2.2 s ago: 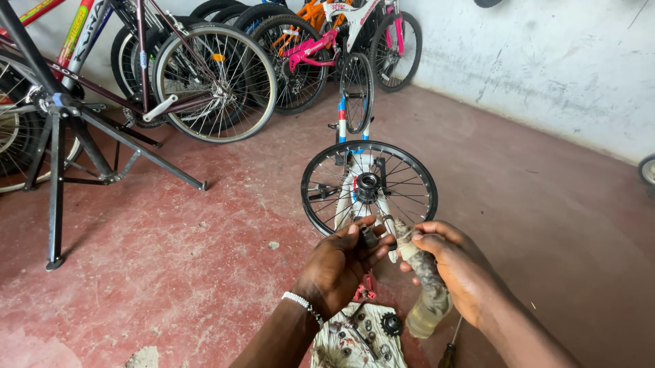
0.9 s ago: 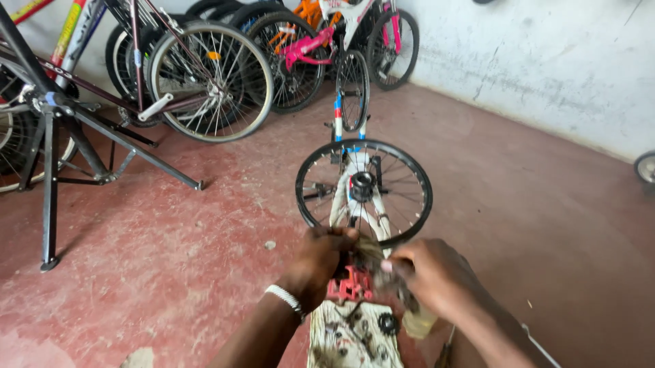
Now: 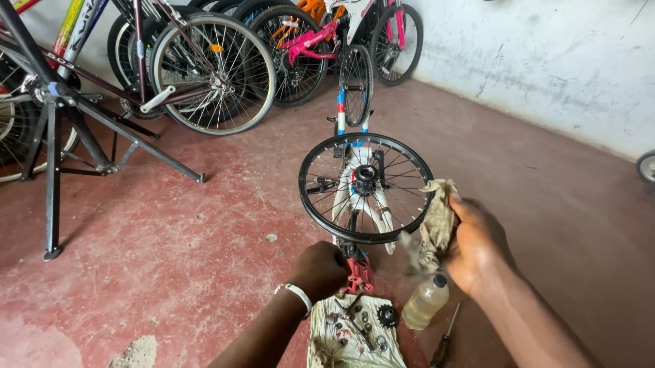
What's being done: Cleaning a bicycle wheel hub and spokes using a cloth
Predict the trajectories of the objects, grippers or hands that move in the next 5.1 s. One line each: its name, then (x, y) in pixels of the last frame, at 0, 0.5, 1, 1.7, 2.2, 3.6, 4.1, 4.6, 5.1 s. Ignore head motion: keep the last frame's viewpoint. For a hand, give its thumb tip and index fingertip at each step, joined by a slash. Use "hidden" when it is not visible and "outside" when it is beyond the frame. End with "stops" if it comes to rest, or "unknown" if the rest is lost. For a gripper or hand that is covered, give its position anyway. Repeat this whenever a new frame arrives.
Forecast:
dirty beige rag: (435, 225) (366, 281) (367, 295) (359, 238) (373, 263) (368, 263) (361, 300) (356, 299) (368, 277)
small dark metal hub axle: hidden hidden hidden (345, 236) hidden (351, 223) (358, 232) stops
left hand: (346, 269)/(347, 274) (350, 228)/(368, 230) (375, 239)/(382, 252) (360, 242)/(360, 224) (357, 229)/(381, 229) (335, 216)/(351, 221) (345, 220)/(350, 233) (352, 218)/(344, 229) (346, 216)/(342, 221)
right hand: (453, 201)/(439, 202) (380, 237)/(380, 223) (389, 219)/(387, 229) (364, 233)/(360, 231) (391, 225)/(390, 220) (370, 234)/(370, 221) (374, 250)/(369, 242) (360, 249)/(359, 237) (386, 229)/(373, 230)

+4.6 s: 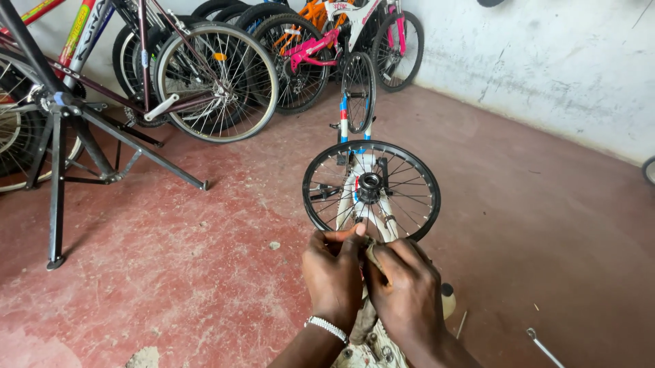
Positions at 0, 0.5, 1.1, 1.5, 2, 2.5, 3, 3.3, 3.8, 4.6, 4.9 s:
dirty beige rag: (366, 312) (378, 288) (376, 287) (370, 276) (370, 291) (377, 288) (374, 288) (368, 293) (381, 301) (377, 298) (384, 300)
small dark metal hub axle: (363, 243) (364, 241) (368, 236) (363, 228) (371, 237) (370, 236) (364, 233) (361, 242) (369, 246) stops
left hand: (361, 228)/(352, 239) (354, 225)/(350, 231) (360, 228)/(359, 232) (352, 225)/(361, 221) (364, 233)/(371, 229) (362, 231)/(373, 233) (353, 222)/(363, 231) (357, 226)/(362, 238) (366, 238)/(372, 247) (372, 245)/(372, 243) (376, 250)/(371, 243)
right hand: (370, 261)/(369, 249) (395, 240)/(381, 240) (386, 240)/(374, 238) (392, 229)/(381, 234) (384, 246)/(382, 236) (395, 234)/(385, 237) (379, 242)/(375, 230) (379, 249)/(373, 234) (396, 239)/(391, 229) (390, 247)/(383, 233) (383, 249)/(385, 238)

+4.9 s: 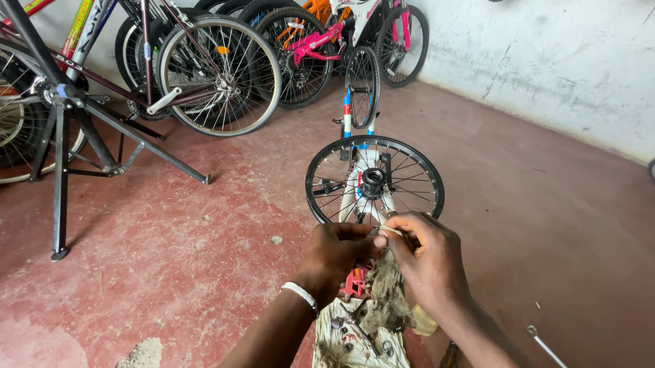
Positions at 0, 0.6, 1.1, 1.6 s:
dirty beige rag: (387, 291) (376, 290) (393, 307) (396, 277)
left hand: (379, 242)/(374, 235) (376, 238)/(379, 244) (378, 255)/(380, 258) (372, 246)/(376, 231)
right hand: (386, 241)/(388, 230) (385, 244)/(380, 230) (388, 247)/(386, 241) (404, 230)/(403, 224)

